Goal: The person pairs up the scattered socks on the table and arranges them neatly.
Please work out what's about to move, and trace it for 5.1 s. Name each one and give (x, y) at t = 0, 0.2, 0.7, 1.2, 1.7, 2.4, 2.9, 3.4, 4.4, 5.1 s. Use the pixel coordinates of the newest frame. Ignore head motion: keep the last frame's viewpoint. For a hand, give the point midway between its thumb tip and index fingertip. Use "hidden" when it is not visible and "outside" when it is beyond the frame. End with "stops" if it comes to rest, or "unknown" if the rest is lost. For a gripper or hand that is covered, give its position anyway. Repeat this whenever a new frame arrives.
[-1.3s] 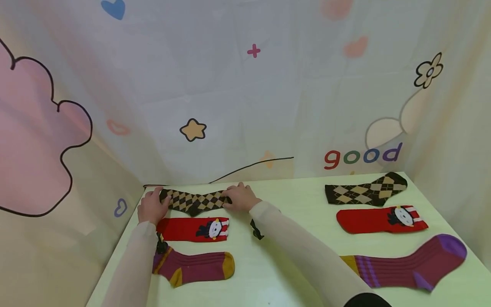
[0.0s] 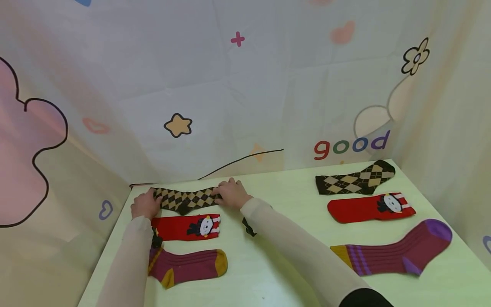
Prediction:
left hand: (167, 191) (167, 191) (168, 191) (166, 191) (166, 195) (157, 188) (153, 186) stops
right hand: (219, 195) (219, 195) (218, 195) (219, 195) (217, 194) (219, 190) (222, 186) (221, 186) (225, 186) (228, 187)

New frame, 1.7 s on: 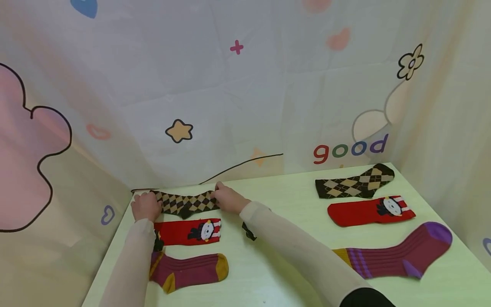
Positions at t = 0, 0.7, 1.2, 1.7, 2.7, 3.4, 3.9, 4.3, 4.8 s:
brown argyle sock with small diamonds: (186, 204) (184, 201) (185, 197) (184, 196) (188, 196) (191, 197) (193, 198) (196, 199) (200, 199)
left hand: (167, 199) (158, 193) (154, 190) (152, 190) (154, 190) (156, 190) (158, 190) (160, 192) (163, 193)
right hand: (218, 198) (220, 194) (223, 190) (222, 190) (226, 190) (228, 191) (231, 192) (234, 194) (240, 195)

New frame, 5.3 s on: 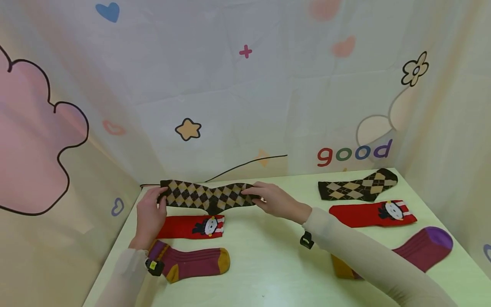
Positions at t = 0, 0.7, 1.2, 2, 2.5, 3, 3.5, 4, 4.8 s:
brown argyle sock with small diamonds: (210, 198) (218, 201) (225, 206) (238, 212) (248, 216) (260, 223) (271, 238) (279, 248) (282, 255)
left hand: (175, 190) (182, 192) (187, 196) (197, 201) (206, 206) (216, 214) (227, 226) (233, 235) (240, 240)
right hand: (250, 195) (259, 200) (266, 205) (279, 211) (291, 214) (302, 216) (309, 223) (314, 231) (316, 238)

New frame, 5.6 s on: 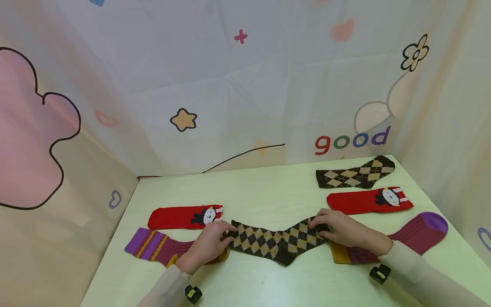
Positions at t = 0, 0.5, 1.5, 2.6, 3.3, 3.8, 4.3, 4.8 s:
brown argyle sock with small diamonds: (282, 244) (282, 241) (285, 236) (284, 238) (286, 241) (286, 244) (298, 248) (298, 248)
left hand: (240, 229) (240, 230) (241, 228) (241, 230) (243, 231) (243, 231) (248, 231) (267, 217)
right hand: (312, 227) (314, 227) (317, 224) (317, 226) (317, 226) (319, 226) (326, 219) (332, 210)

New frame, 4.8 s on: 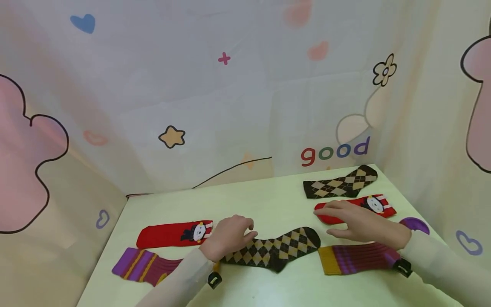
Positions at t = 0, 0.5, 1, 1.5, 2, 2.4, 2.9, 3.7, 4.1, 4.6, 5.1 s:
left hand: (257, 229) (273, 218) (290, 203) (299, 197) (305, 192) (312, 187) stops
right hand: (319, 218) (320, 202) (323, 190) (328, 182) (330, 177) (331, 173) (332, 170) (339, 170) (341, 171) (343, 173) (343, 175)

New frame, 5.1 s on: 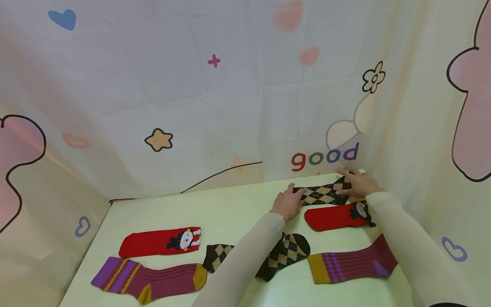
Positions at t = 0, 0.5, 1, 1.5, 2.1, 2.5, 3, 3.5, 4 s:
right hand: (334, 180) (333, 181) (336, 183) (338, 183) (340, 184) (339, 183) (343, 177) (343, 172) (344, 171)

